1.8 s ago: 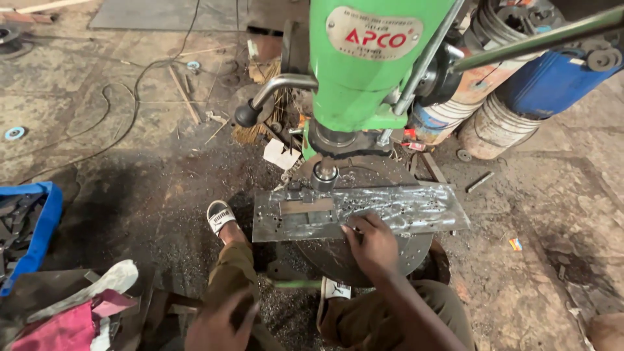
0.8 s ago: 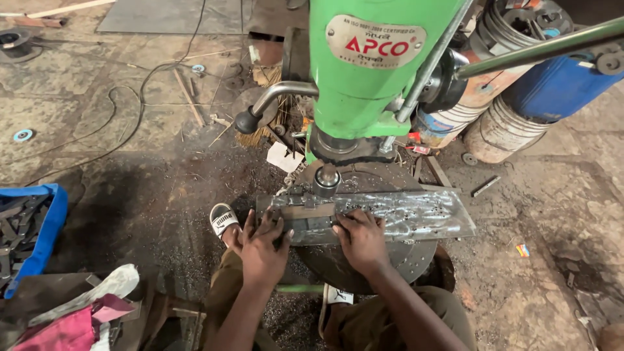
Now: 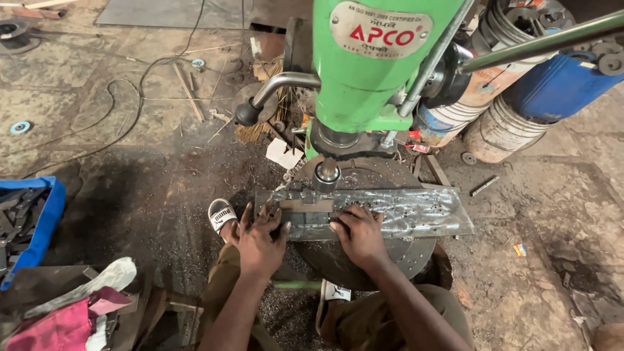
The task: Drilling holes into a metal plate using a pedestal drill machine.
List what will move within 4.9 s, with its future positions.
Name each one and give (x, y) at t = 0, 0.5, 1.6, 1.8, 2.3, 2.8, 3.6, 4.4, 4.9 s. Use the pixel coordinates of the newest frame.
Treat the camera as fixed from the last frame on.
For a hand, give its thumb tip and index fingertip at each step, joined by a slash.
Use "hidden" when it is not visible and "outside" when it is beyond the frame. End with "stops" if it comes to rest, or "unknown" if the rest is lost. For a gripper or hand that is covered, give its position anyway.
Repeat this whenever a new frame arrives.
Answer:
left hand: (287, 225)/(281, 212) (285, 226)/(277, 210) (284, 226)/(274, 212) (283, 226)/(275, 211) (282, 226)/(271, 210) (282, 227)/(271, 212) (281, 228)/(270, 213) (280, 228)/(267, 214) (279, 227)/(287, 215)

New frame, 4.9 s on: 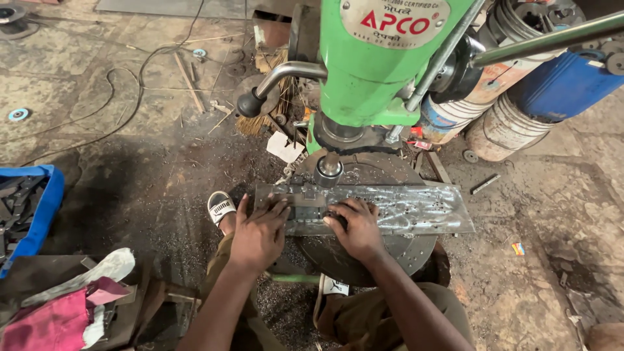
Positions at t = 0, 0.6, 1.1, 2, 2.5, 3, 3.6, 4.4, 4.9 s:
small flat metal strip: (297, 200) (298, 200) (297, 200) (297, 198) (297, 196) (304, 197) stops
drill feed lever with black grip: (556, 40) (556, 40) (556, 40) (556, 40) (556, 40) (455, 158) (431, 127) (444, 156) (561, 114)
left hand: (278, 222)/(286, 210) (289, 220)/(276, 202) (286, 220)/(271, 201) (291, 214)/(284, 201) (288, 214)/(281, 200) (294, 217)/(286, 202) stops
right hand: (327, 222)/(331, 209) (327, 222)/(328, 212) (328, 222)/(328, 209) (551, 179)/(552, 170) outside (447, 223)/(478, 194) (410, 166)/(428, 157) (426, 199)/(439, 185) outside/(598, 195)

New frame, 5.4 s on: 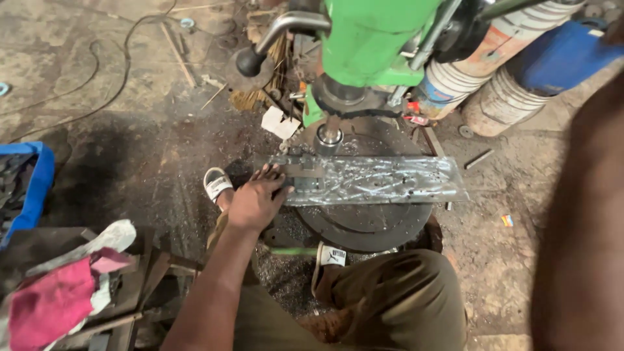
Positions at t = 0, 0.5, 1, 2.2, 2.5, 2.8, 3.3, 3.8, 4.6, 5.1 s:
drill feed lever with black grip: (517, 5) outside stops
left hand: (289, 193)/(283, 180) (286, 194)/(281, 180) (285, 194)/(269, 175) (272, 195)/(271, 182) (271, 193)/(269, 182) (270, 194)/(270, 184) (289, 199)/(287, 182) (301, 197)/(295, 180) stops
right hand: (614, 16)/(583, 29) (324, 197)/(331, 183) stops

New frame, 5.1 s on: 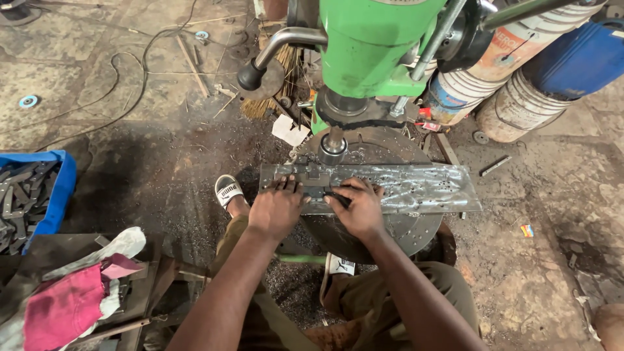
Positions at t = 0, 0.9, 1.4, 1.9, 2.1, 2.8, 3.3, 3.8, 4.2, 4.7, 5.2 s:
drill feed lever with black grip: (531, 9) (531, 9) (452, 144) (426, 111) (426, 107) (423, 100) stops
left hand: (305, 199)/(299, 185) (302, 197)/(294, 187) (302, 194)/(294, 180) (288, 191)/(293, 178) (298, 189)/(293, 178) (300, 192)/(292, 180) (300, 195)/(293, 182) (298, 199)/(292, 185) (290, 195)/(289, 182) (296, 196)/(290, 187) (297, 196)/(290, 186)

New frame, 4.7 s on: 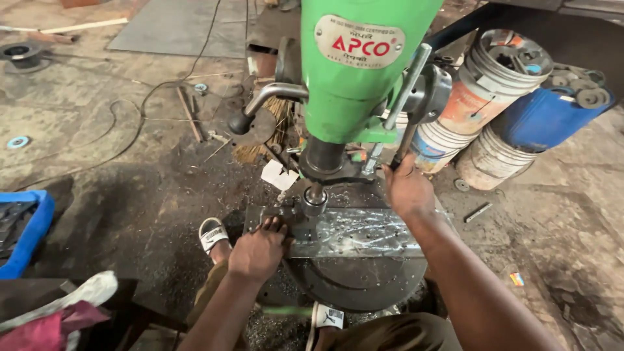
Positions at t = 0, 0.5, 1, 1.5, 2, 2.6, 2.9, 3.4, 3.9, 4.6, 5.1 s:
drill feed lever with black grip: (405, 146) (405, 147) (413, 162) (496, 152) (512, 108) (530, 57) stops
right hand: (385, 166)/(406, 156) (385, 166)/(408, 157) (391, 195)/(409, 185) (566, 186)/(530, 179) unknown

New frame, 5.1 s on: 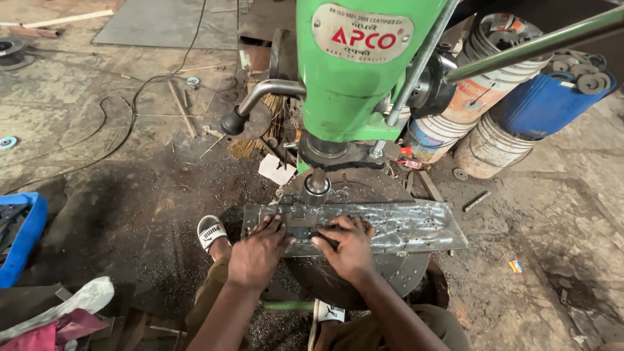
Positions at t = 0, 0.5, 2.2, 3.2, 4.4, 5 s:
drill feed lever with black grip: (541, 47) (541, 47) (541, 47) (417, 146) (415, 129) (417, 138)

